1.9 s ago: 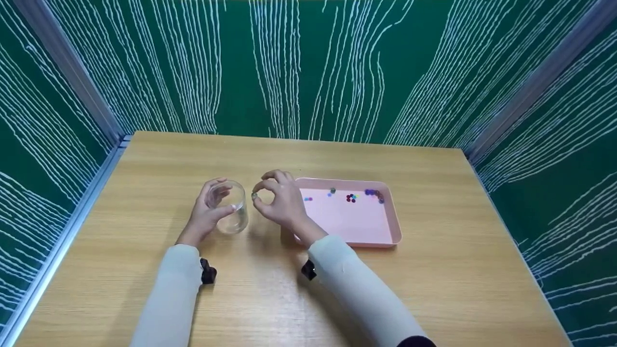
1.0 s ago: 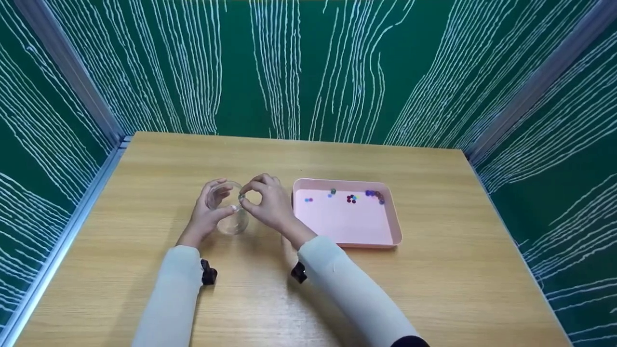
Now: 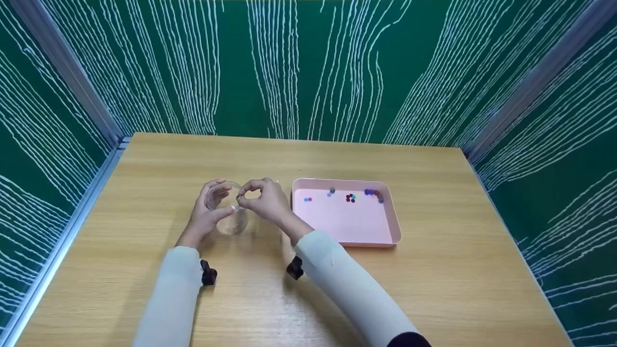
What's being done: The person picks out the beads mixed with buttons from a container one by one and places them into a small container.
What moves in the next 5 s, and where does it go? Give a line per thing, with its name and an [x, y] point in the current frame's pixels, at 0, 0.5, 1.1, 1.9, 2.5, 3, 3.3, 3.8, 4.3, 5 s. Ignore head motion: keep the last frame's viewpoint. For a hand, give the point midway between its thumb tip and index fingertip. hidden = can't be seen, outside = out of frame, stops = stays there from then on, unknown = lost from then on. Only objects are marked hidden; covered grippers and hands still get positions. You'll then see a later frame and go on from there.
right hand: [252, 196] [252, 197] [252, 198] [252, 197] [253, 198] [252, 197] [257, 186] [269, 181] [290, 181] [319, 175]

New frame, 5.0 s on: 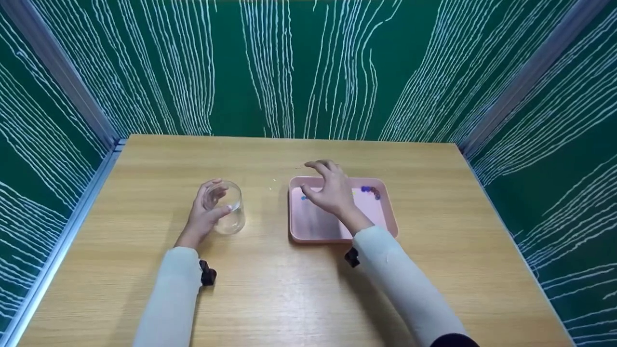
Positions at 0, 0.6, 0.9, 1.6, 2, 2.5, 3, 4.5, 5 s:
right hand: [316, 173] [326, 173] [334, 174] [353, 177] [362, 179] [371, 179] [378, 186] [391, 196] [392, 196]

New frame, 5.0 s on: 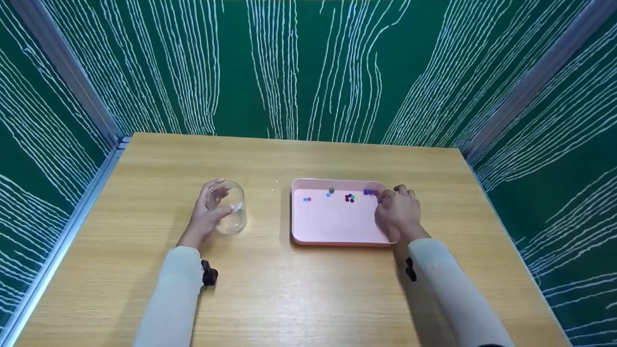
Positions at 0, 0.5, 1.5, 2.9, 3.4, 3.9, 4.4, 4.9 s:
small blue-gray bead: [380, 200] [380, 201] [379, 200] [376, 197] [373, 195] [370, 194] [364, 193] [356, 192]
right hand: [394, 199] [394, 200] [393, 200] [390, 195] [387, 193] [382, 192] [376, 191] [368, 190]

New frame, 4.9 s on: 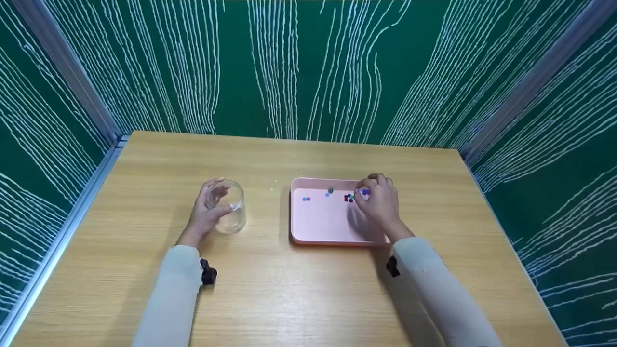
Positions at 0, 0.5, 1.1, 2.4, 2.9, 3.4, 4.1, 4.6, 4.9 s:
small blue-gray bead: [356, 192] [346, 190] [331, 189] [298, 186] [283, 188] [266, 190] [243, 196] [238, 197] [237, 197]
right hand: [368, 189] [359, 189] [343, 187] [311, 184] [295, 185] [278, 187] [255, 193] [251, 195] [249, 194]

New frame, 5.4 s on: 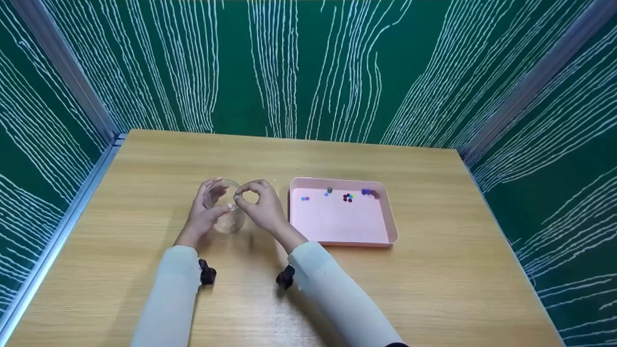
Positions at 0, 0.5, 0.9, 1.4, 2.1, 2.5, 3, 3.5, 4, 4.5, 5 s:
right hand: [248, 195] [249, 193] [249, 193] [250, 194] [250, 193] [266, 186] [282, 182] [292, 179] [302, 181] [315, 181] [334, 183]

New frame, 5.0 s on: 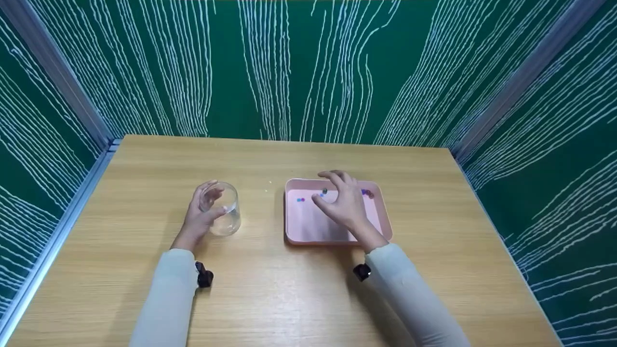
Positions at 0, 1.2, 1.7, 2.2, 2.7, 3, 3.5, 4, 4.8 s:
right hand: [328, 183] [371, 189] [382, 191] stops

